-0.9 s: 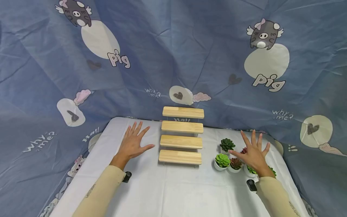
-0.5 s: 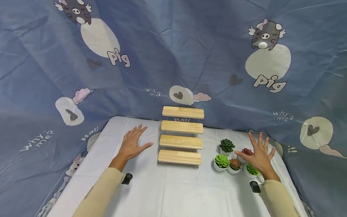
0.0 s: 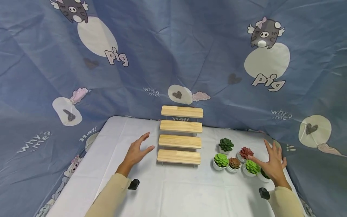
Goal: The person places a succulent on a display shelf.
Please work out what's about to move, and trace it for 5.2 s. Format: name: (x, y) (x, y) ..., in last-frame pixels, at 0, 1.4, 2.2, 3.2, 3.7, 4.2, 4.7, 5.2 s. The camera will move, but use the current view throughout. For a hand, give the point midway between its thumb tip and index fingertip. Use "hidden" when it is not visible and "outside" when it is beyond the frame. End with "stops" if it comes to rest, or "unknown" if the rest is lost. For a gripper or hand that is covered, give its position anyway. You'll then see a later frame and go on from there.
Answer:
dark green succulent in white pot: (265, 174) (265, 174) (266, 173) (269, 173) (273, 168) (264, 154) (243, 140) (227, 129)
left hand: (149, 140) (155, 154) (156, 154) stops
right hand: (255, 148) (265, 172) (260, 172) (264, 173) (268, 168) (259, 155) (239, 140) (224, 129)

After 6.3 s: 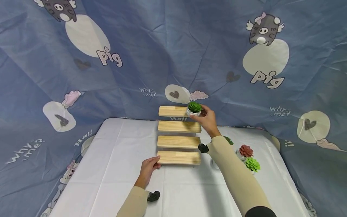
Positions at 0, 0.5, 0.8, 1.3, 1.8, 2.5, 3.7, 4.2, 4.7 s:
dark green succulent in white pot: (194, 109) (182, 107) (178, 106) (174, 106) stops
right hand: (190, 110) (178, 107) (174, 107) (170, 106) (179, 110) (203, 120) (245, 146) (251, 153) (250, 163)

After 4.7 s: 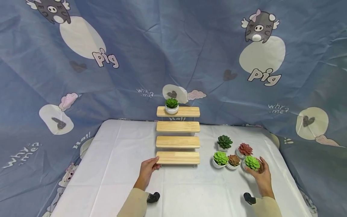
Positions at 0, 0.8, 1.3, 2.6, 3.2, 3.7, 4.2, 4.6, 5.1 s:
light green succulent in white pot: (251, 164) (251, 164) (252, 164) (244, 147) (228, 138) (215, 127) (204, 116) (195, 110) (190, 108)
right hand: (249, 162) (246, 164) (248, 164) (238, 147) (222, 137) (210, 126) (199, 116) (192, 110) (187, 108)

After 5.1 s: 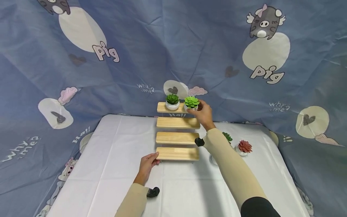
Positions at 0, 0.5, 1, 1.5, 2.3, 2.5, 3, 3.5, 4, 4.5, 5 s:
right hand: (188, 104) (184, 103) (185, 103) (196, 109) (214, 126) (220, 131) (227, 142) (229, 152) (229, 157) stops

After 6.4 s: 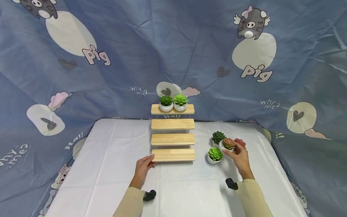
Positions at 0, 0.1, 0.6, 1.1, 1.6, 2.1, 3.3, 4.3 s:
brown succulent in white pot: (227, 145) (226, 144) (215, 139) (200, 132) (188, 125) (174, 120) (165, 121) (165, 120)
right hand: (223, 145) (221, 144) (210, 139) (195, 132) (183, 124) (170, 120) (161, 120) (178, 125)

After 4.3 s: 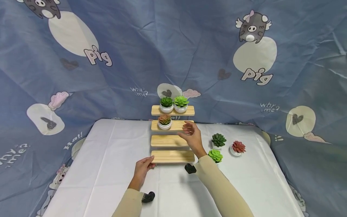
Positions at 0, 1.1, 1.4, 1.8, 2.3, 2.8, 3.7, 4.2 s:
light green succulent in white pot: (215, 157) (215, 157) (215, 157) (214, 157) (214, 157) (214, 157) (210, 147) (206, 138)
right hand: (178, 127) (207, 142) (211, 150) (211, 155) (210, 156) (211, 157) (207, 146) (204, 137)

